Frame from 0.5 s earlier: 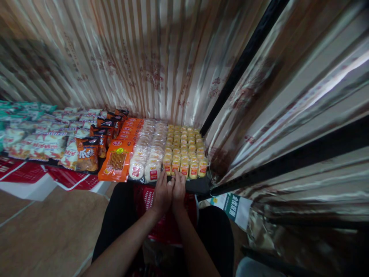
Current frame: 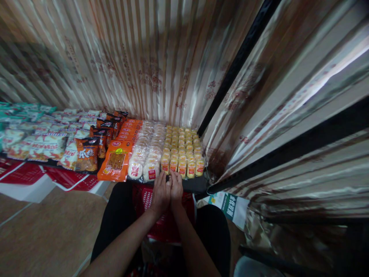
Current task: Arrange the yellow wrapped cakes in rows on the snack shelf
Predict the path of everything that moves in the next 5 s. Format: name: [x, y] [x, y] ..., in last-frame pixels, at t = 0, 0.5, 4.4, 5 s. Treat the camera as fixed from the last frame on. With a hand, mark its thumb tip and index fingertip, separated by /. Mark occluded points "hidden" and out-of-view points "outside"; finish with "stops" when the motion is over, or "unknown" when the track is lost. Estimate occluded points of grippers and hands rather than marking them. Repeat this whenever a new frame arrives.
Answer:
left hand: [167, 183]/[167, 174] [168, 182]/[166, 173] [164, 204]/[166, 207] [161, 208]/[161, 209]

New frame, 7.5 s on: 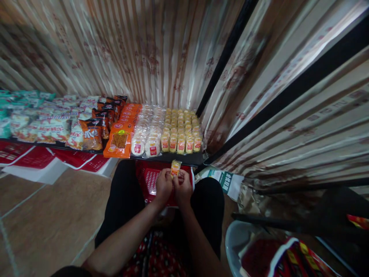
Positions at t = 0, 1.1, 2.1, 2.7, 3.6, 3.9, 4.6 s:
yellow wrapped cake with red label: [175, 168] [190, 158] [199, 148] stops
left hand: [169, 173]/[172, 173] [184, 161]/[188, 158] [194, 154]/[196, 151] [194, 153]/[197, 151] [189, 147]/[193, 139] [191, 149]/[195, 140] [192, 153]/[197, 144]
right hand: [176, 175]/[178, 171] [187, 162]/[194, 157] [195, 155]/[203, 151] [196, 152]/[204, 147] [195, 152]/[203, 147] [193, 152]/[201, 146] [192, 157]/[199, 150]

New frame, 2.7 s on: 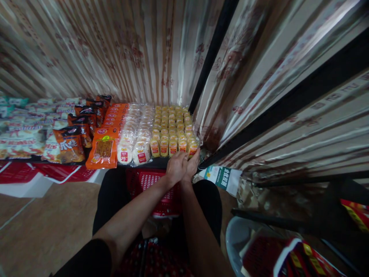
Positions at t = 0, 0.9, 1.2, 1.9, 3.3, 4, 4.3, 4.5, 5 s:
left hand: [186, 158]/[190, 155] [181, 150]/[185, 141] [183, 153]/[187, 142] [184, 157]/[190, 146] [171, 115]/[170, 110] [171, 110]/[170, 105] [170, 110]/[169, 106] [171, 111]/[170, 107] [171, 109]/[171, 104]
right hand: [189, 156]/[198, 149] [187, 155]/[196, 148] [186, 155]/[195, 148] [185, 161]/[192, 152] [173, 113]/[176, 108] [173, 109]/[174, 104] stops

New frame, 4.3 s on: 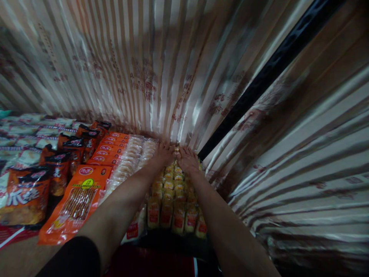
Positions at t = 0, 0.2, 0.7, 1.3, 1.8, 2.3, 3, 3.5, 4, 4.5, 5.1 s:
left hand: [176, 154]/[175, 147] [177, 155]/[176, 149] [178, 153]/[178, 146] [177, 158]/[176, 149] [179, 166]/[179, 158] [179, 167]/[179, 157] [182, 166]/[183, 159] [173, 163]/[169, 153] [183, 175]/[181, 165] [182, 175]/[180, 165] [179, 173]/[176, 163]
right hand: [179, 153]/[180, 148] [179, 154]/[180, 149] [181, 153]/[183, 148] [185, 154]/[186, 150] [183, 164]/[184, 156] [183, 164]/[185, 156] [186, 163]/[187, 157] [182, 163]/[185, 156] [187, 169]/[189, 162] [186, 171]/[188, 163] [183, 170]/[185, 163]

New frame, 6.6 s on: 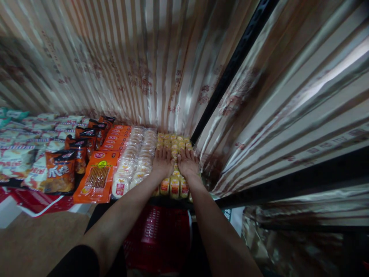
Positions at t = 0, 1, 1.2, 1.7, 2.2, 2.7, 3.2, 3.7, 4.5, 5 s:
left hand: [174, 159]/[169, 150] [179, 163]/[177, 155] [179, 162]/[177, 154] [175, 171]/[173, 161] [171, 171]/[169, 159] [174, 171]/[173, 160] [182, 174]/[182, 164] [174, 172]/[171, 161] [169, 164]/[166, 154] [168, 159]/[166, 151]
right hand: [180, 155]/[182, 150] [181, 155]/[184, 150] [182, 155]/[184, 149] [177, 163]/[179, 156] [171, 160]/[173, 154] [176, 160]/[177, 156] [185, 163]/[187, 158] [175, 161]/[177, 156] [171, 154]/[172, 150] [169, 153]/[171, 149]

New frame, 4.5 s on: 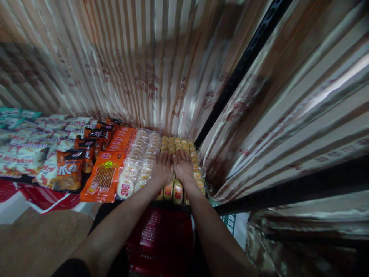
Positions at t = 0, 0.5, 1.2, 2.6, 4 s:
left hand: [173, 166]/[170, 156] [173, 161]/[170, 154] [175, 158]/[172, 151] [169, 207]/[169, 188] [176, 211]/[178, 194]
right hand: [175, 157]/[176, 152] [173, 155]/[175, 151] [176, 151]/[179, 147] [189, 203]/[198, 189] [189, 212]/[199, 199]

